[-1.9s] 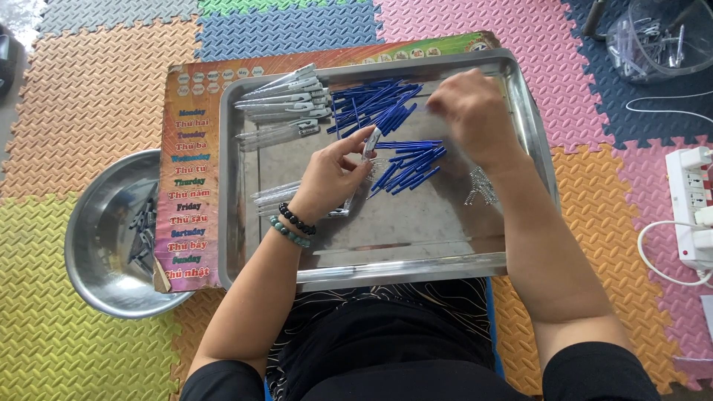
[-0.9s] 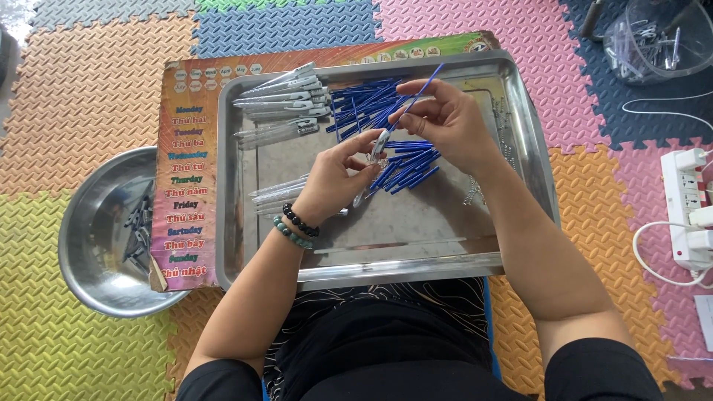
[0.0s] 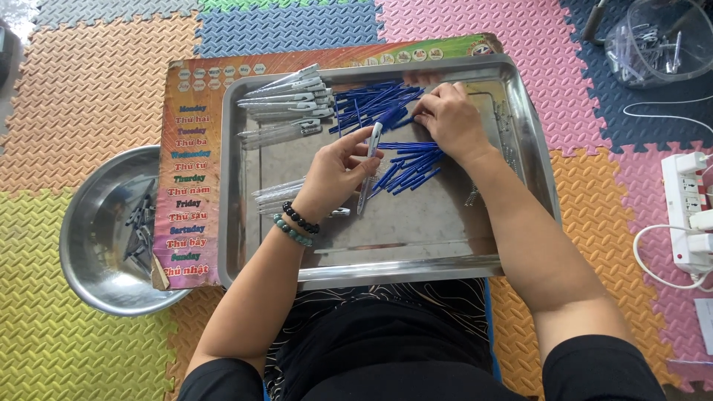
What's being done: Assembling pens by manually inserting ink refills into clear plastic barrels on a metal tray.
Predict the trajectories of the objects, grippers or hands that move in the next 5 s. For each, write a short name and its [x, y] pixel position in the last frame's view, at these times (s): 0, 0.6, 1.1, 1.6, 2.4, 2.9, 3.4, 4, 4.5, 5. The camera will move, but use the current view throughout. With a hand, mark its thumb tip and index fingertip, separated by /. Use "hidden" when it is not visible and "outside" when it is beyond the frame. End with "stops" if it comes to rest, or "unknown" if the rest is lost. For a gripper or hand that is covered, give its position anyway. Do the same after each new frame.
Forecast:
clear pen barrel with white clip: [370, 156] [376, 156] [381, 157] [385, 154] [377, 145] [378, 145] [380, 147] [383, 151] [385, 152] [373, 139]
short blue pen plunger: [410, 114] [406, 120] [406, 129] [404, 124] [398, 124] hidden hidden hidden hidden hidden
left hand: [375, 165]/[372, 127] [378, 169]/[380, 132] [377, 174]/[385, 141] [384, 173]/[391, 144] [377, 159]/[382, 135] [374, 161]/[382, 139] [376, 162]/[383, 140] [378, 166]/[386, 143] [379, 169]/[387, 145] [369, 153]/[374, 130]
right hand: [416, 118]/[417, 112] [420, 103]/[416, 104] [414, 113]/[411, 112] [416, 112]/[411, 99] [408, 123]/[398, 121] [404, 123]/[399, 127] [406, 124]/[401, 132] [403, 119]/[408, 143] [405, 116]/[415, 151] [437, 92]/[434, 106]

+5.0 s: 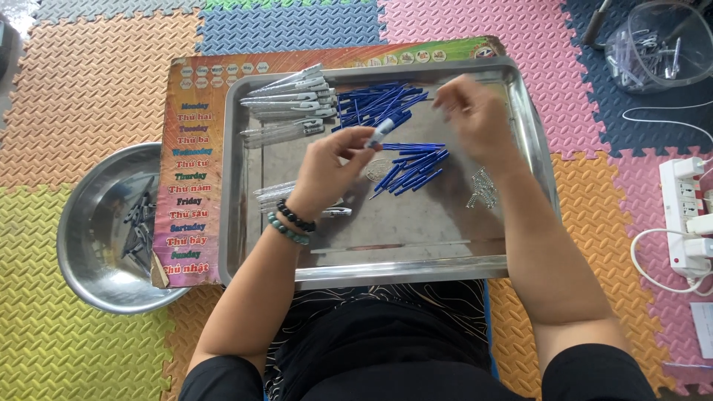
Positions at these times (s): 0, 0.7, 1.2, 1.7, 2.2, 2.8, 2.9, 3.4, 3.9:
clear pen barrel with white clip: hidden hidden hidden hidden [356, 124] [361, 139] [360, 138] [360, 136] [378, 142]
left hand: [371, 152]/[376, 129] [115, 208]/[95, 181] [216, 127]/[218, 110] [300, 143]/[302, 137] [345, 135]/[355, 117] [374, 145]/[373, 145] [372, 143]/[371, 144] [371, 136]/[370, 141] [375, 140]/[387, 143]
right hand: [439, 91]/[435, 105] [494, 106]/[494, 98] [497, 117]/[496, 114] [477, 112]/[476, 108] [429, 123]/[424, 114] [384, 150]/[382, 141] [384, 153]/[383, 142] [388, 148]/[388, 134] [399, 119]/[396, 115]

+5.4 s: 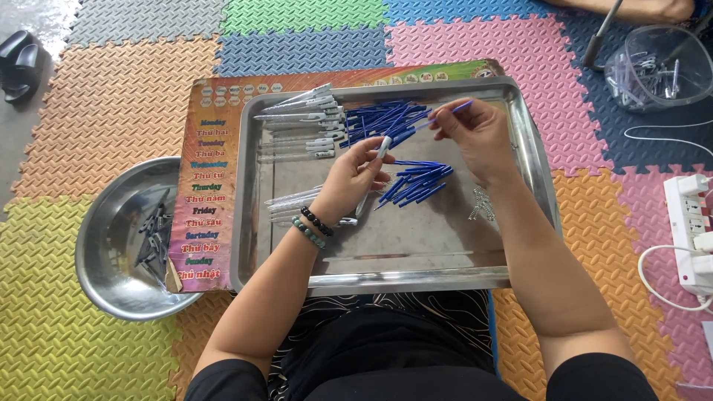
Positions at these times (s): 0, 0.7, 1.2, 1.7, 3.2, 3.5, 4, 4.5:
clear pen barrel with white clip: [377, 163] [392, 165] [385, 166] [368, 159] [389, 165] stops
blue ink refill: [441, 117] [423, 122] hidden hidden hidden hidden hidden hidden
left hand: [381, 160]/[384, 135] [389, 168]/[399, 147] [384, 161]/[393, 141] [365, 145]/[371, 126] [387, 169]/[394, 152] stops
right hand: [436, 112]/[437, 115] [419, 118]/[438, 81] [405, 134]/[402, 133] [393, 192]/[391, 186] [417, 134]/[416, 134] [412, 145]/[411, 135] [427, 125]/[424, 110] [426, 125]/[422, 119]

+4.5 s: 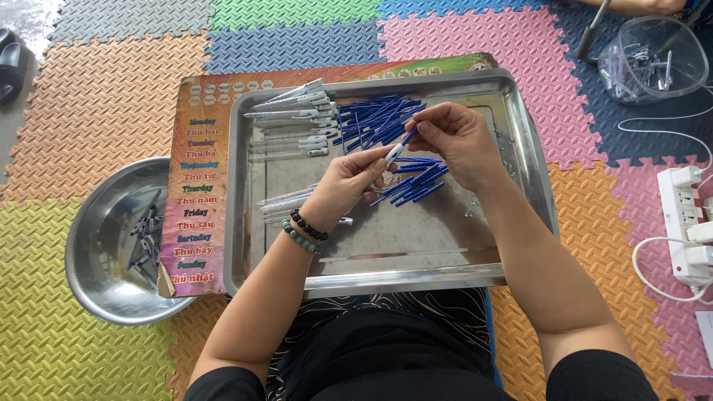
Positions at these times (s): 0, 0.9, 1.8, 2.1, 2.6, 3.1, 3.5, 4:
clear pen barrel with white clip: [389, 159] [389, 159] [386, 160] [387, 161] [375, 155] hidden hidden hidden
left hand: [381, 163]/[390, 145] [381, 163]/[391, 145] [379, 161]/[389, 147] [379, 161]/[390, 147] [371, 150]/[380, 135] [224, 130]/[221, 100] [133, 218]/[127, 203] [287, 184]/[292, 171]
right hand: [422, 123]/[417, 116] [416, 129]/[413, 125] [405, 139]/[405, 147] [406, 142]/[401, 143] [467, 101]/[464, 94] [442, 121]/[437, 115] [378, 170]/[370, 168] [381, 157]/[377, 150]

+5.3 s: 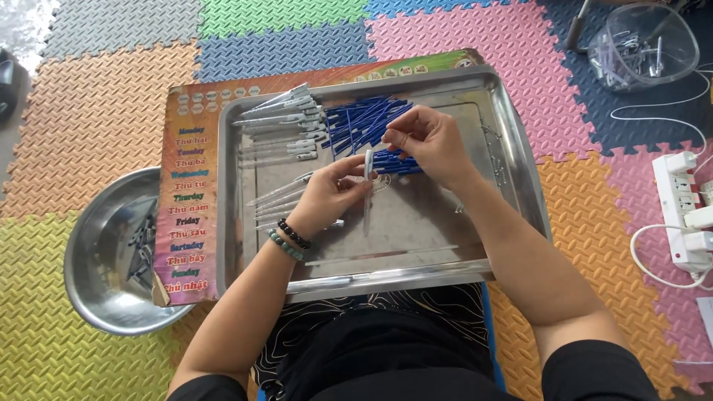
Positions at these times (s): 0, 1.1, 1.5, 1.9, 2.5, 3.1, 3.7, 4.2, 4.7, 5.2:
clear pen barrel with white clip: [369, 176] [372, 179] [372, 179] [339, 157] [352, 169] [367, 174] [366, 177] [357, 171] stops
blue ink refill: hidden hidden hidden hidden hidden [386, 114] [375, 133] hidden hidden hidden
left hand: [371, 187]/[369, 156] [377, 195]/[377, 160] [373, 192]/[374, 157] [341, 159]/[334, 129] [356, 172]/[351, 145] [369, 187]/[367, 155] [367, 187]/[368, 152] [358, 177]/[355, 144] [361, 179]/[359, 151] [362, 181]/[363, 156]
right hand: [386, 133]/[392, 130] [382, 143]/[386, 140] [382, 150]/[385, 145] [362, 147]/[358, 148] [383, 141]/[375, 122] [379, 134]/[376, 130] [378, 142]/[374, 138] [380, 156]/[376, 152] [386, 147]/[379, 137] [387, 145]/[379, 143]

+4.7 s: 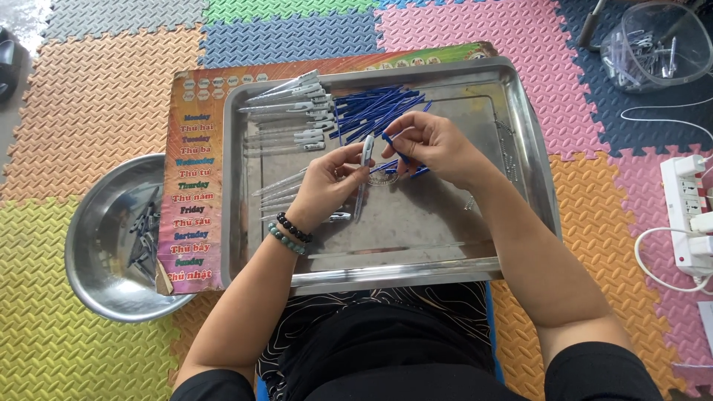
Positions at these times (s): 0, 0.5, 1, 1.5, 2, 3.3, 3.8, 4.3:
clear pen barrel with white clip: [364, 165] [366, 166] [374, 167] [369, 160] [370, 160] [373, 157] [376, 157] [380, 156]
short blue pen plunger: [391, 144] [384, 141] [388, 139] [392, 138] [394, 141] [396, 136] [396, 136] [402, 132]
left hand: [369, 173]/[366, 144] [369, 175]/[371, 150] stops
right hand: [395, 141]/[388, 131] [396, 140]/[388, 137] [391, 141]/[401, 135] [401, 126]/[402, 121] [400, 126]/[409, 130] [408, 125]/[401, 122] [409, 132]/[403, 122] [412, 121]/[411, 115]

